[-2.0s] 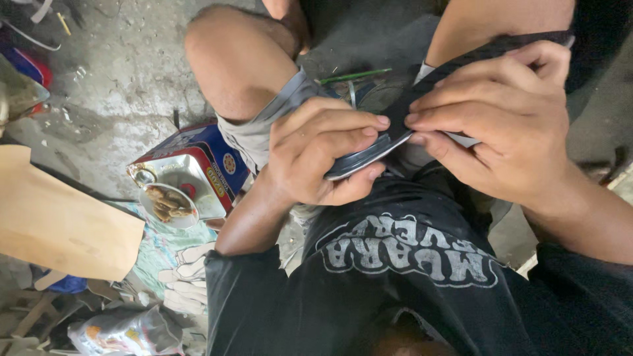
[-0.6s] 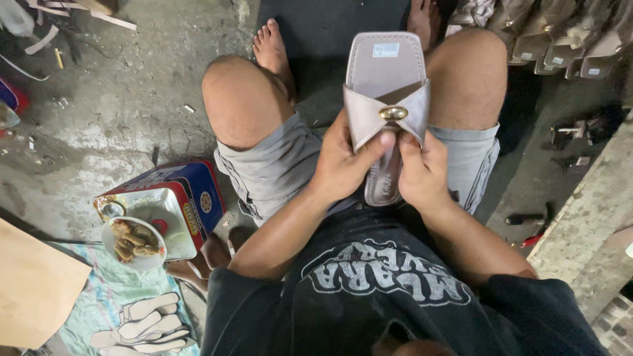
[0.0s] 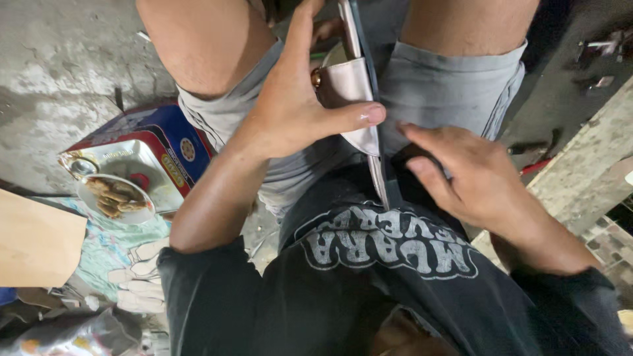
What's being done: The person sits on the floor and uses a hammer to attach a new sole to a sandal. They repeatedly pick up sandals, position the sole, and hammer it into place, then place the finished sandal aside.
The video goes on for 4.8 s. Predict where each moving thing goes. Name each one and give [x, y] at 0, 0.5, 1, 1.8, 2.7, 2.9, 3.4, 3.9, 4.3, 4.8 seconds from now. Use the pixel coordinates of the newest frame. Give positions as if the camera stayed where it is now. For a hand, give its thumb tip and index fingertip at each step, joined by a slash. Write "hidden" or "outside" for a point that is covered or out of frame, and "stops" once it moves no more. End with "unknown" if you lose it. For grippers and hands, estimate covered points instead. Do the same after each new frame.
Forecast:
pale pink sandal with gold ornament and black sole: [358, 94] [375, 117] [372, 118] [371, 113] [386, 104] [382, 113] [388, 121] [394, 126] [373, 151] [382, 167]
black hammer: hidden [527, 167] [447, 168] [459, 86] [498, 147] [493, 146] [500, 155] [525, 161] [458, 167] [457, 163]
left hand: [374, 122]/[319, 1] [372, 164]/[375, 44] [374, 165]/[376, 45] [376, 149]/[380, 48] [398, 143]/[396, 77] [398, 135]/[394, 78] [400, 140]/[404, 95] [406, 167]/[424, 73] [379, 175]/[403, 120] [385, 174]/[406, 136]
right hand: [406, 166]/[410, 122] [475, 167]/[490, 148] [408, 178]/[408, 163] [407, 94]/[411, 83] [436, 152]/[433, 139] [425, 145]/[428, 130] [438, 149]/[443, 138] [447, 179]/[446, 160] [410, 176]/[411, 167] [410, 179]/[408, 168]

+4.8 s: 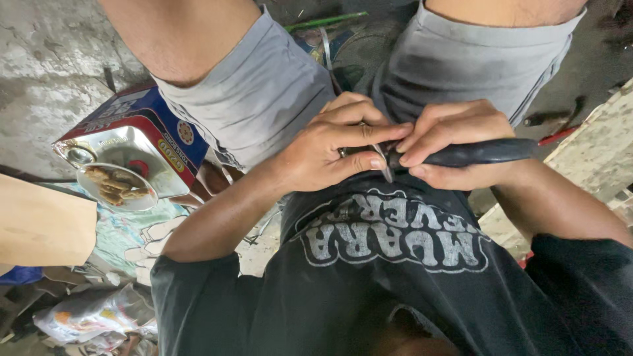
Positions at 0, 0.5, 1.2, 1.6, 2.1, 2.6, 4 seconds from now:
pale pink sandal with gold ornament and black sole: [381, 161] [367, 89] [362, 114] [362, 119] [366, 110] [361, 118] [438, 91]
black hammer: [465, 153] [463, 162] [448, 173] [455, 169] [462, 132] [449, 137] [456, 152]
left hand: [385, 169]/[406, 126] [372, 127]/[313, 34] [378, 183]/[370, 80] [374, 185]/[375, 88] [355, 141]/[345, 52] [364, 148]/[357, 79] [425, 127]/[521, 66]
right hand: [412, 172]/[410, 160] [400, 147]/[421, 125] [403, 182]/[404, 174] [401, 179]/[401, 168] [411, 152]/[409, 140] [402, 155]/[403, 143] [519, 117]/[547, 63]

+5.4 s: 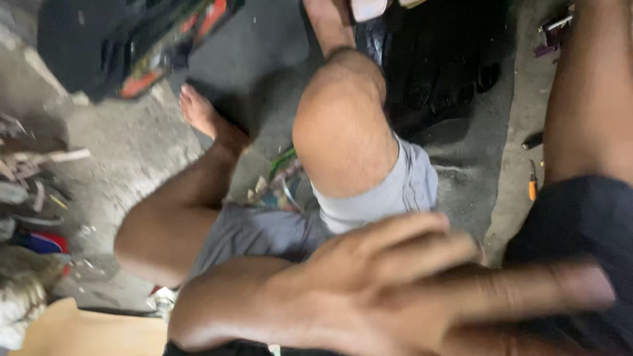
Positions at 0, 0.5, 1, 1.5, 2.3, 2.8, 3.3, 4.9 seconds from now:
black rubber sole: [104, 40] [104, 40] [104, 40] [111, 80] [122, 62] [91, 88] outside [81, 60]
left hand: [468, 318]/[511, 299] [226, 139]/[213, 112] [154, 125]/[108, 78] [141, 113]/[56, 59] [144, 103]/[49, 72] [72, 105]/[14, 104] [64, 66]/outside [64, 138]/[41, 127]

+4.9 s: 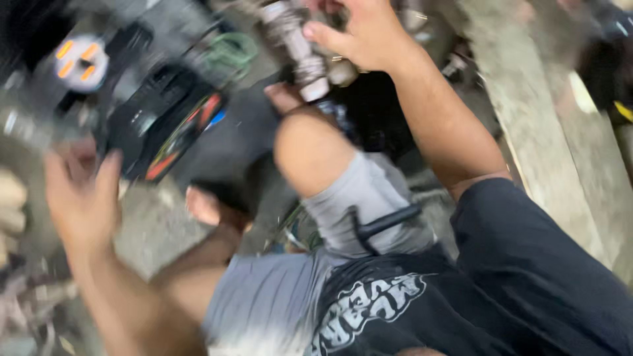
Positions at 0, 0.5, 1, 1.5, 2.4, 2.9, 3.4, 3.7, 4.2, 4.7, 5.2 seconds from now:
black rubber sole: [139, 114] [327, 181] [333, 174] [333, 174] [333, 174] [333, 174] [333, 174] [333, 174] [333, 174] [381, 127] [358, 240]
pale pink sandal upper with tan underside: hidden hidden hidden [208, 111] [163, 72] [150, 61] [189, 141] [228, 219] [275, 249] [279, 254] [253, 271]
left hand: [112, 167]/[97, 162] [299, 211]/[298, 202] [238, 182]/[224, 164] [211, 121]/[186, 74] [196, 153]/[169, 143] [199, 154]/[171, 142] [113, 136]/[102, 137] [139, 244]/[133, 195] [243, 237]/[228, 217] [257, 240]/[233, 222] [209, 282]/[230, 233]

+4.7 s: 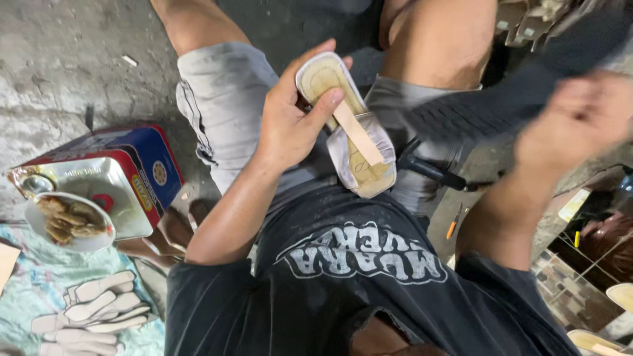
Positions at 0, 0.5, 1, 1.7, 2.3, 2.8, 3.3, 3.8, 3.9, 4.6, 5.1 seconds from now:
black rubber sole: [524, 89] [414, 174] [374, 157] [368, 173] [421, 131] [415, 138] [426, 148] [419, 143] [407, 137] [392, 153] [376, 107]
pale pink sandal upper with tan underside: [348, 127] [353, 132] [316, 165] [346, 163] [422, 97] [394, 117] [409, 122] [415, 123] [416, 112] [419, 118] [380, 130]
left hand: [340, 91]/[328, 44] [306, 100]/[347, 58] [244, 148]/[347, 73] [360, 148]/[358, 97] [331, 148]/[320, 93] [374, 168]/[370, 163] [387, 168]/[382, 87] [398, 148]/[409, 114] [396, 138]/[402, 107] [414, 130]/[414, 109] [316, 68]/[314, 32]
right hand: [574, 84]/[560, 86] [435, 168]/[434, 135] [386, 140]/[396, 111] [378, 159]/[384, 124] [470, 134]/[483, 128] [435, 115]/[458, 108] [446, 139]/[455, 127] [413, 140]/[432, 125] [428, 136]/[447, 119] [434, 127]/[462, 85] [437, 146]/[461, 120]

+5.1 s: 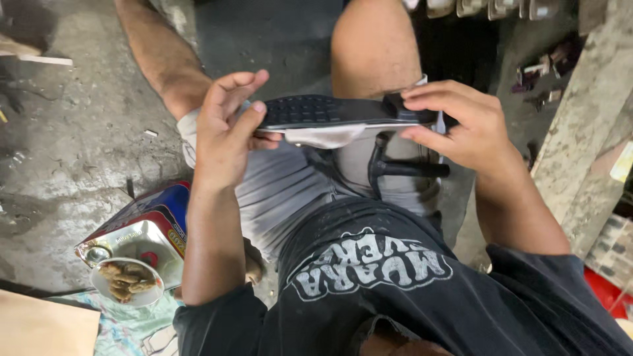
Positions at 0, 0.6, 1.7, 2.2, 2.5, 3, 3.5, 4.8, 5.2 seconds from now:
black rubber sole: [341, 111] [375, 98] [356, 105] [429, 132] [434, 127] [393, 121] [345, 97] [352, 108] [349, 125]
pale pink sandal upper with tan underside: [336, 133] [374, 107] [351, 117] [421, 148] [439, 193] [426, 109] [339, 122] [373, 143] [368, 134]
left hand: [260, 99]/[251, 70] [367, 110]/[365, 96] [390, 126]/[380, 117] [419, 154]/[409, 121] [430, 193]/[431, 147] [369, 205]/[347, 160] [334, 150]/[307, 113] [313, 170]/[328, 141] [353, 171]/[322, 137]
right hand: [399, 132]/[410, 101] [412, 113]/[421, 86] [420, 131]/[418, 104] [487, 170]/[489, 129] [453, 222]/[455, 164] [399, 207]/[378, 168] [352, 114]/[349, 88] [341, 167]/[356, 141] [362, 146]/[360, 116]

